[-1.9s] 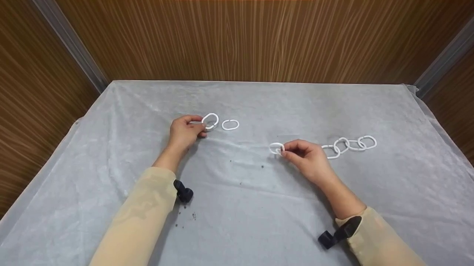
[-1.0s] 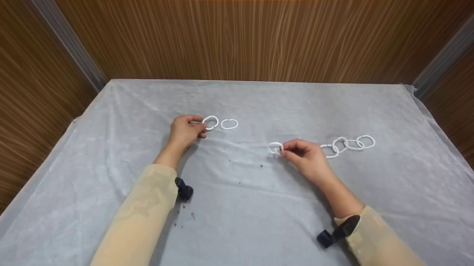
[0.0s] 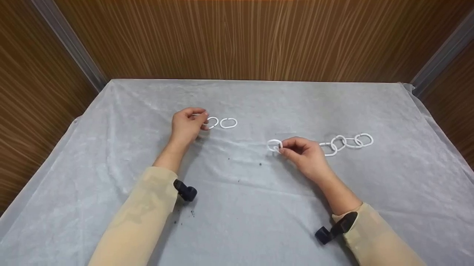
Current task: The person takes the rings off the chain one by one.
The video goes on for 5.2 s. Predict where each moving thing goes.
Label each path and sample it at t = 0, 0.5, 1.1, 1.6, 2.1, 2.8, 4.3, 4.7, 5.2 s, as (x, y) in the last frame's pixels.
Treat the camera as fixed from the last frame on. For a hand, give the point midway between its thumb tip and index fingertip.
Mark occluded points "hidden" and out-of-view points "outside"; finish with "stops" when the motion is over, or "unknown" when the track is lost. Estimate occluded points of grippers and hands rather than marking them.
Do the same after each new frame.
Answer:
white plastic ring: (275, 145) (275, 145) (275, 147) (274, 149) (272, 153) (270, 157) (270, 158) (269, 155) (265, 147)
left hand: (212, 112) (243, 121) (256, 134) (260, 141) (263, 145) (266, 149) (269, 153) (267, 151) (263, 144)

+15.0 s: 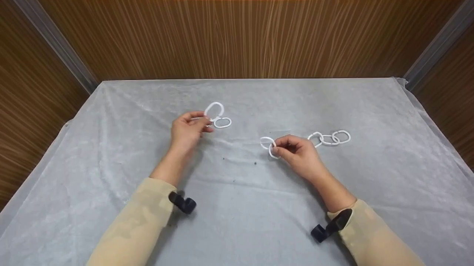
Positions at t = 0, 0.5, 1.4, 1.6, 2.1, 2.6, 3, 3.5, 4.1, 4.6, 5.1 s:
white plastic ring: (214, 112) (189, 114) (184, 124) stops
left hand: (212, 115) (187, 116) (183, 123) (184, 122) (182, 120) (210, 117) (240, 126) (252, 135) (257, 141) (258, 143) (261, 146)

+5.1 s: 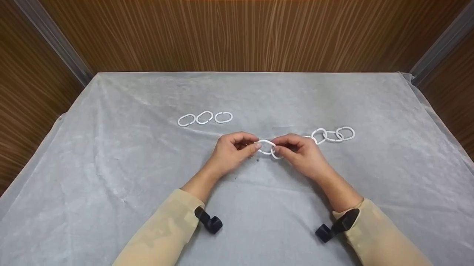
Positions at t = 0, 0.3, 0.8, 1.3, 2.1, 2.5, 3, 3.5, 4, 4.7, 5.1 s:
white plastic ring: (266, 147) (266, 148) (265, 145) (262, 141) stops
white plastic ring chain: (318, 136) (318, 136) (318, 135) (318, 136) (316, 136) (316, 136) (316, 136) (317, 136) (317, 136) (311, 136) (308, 136)

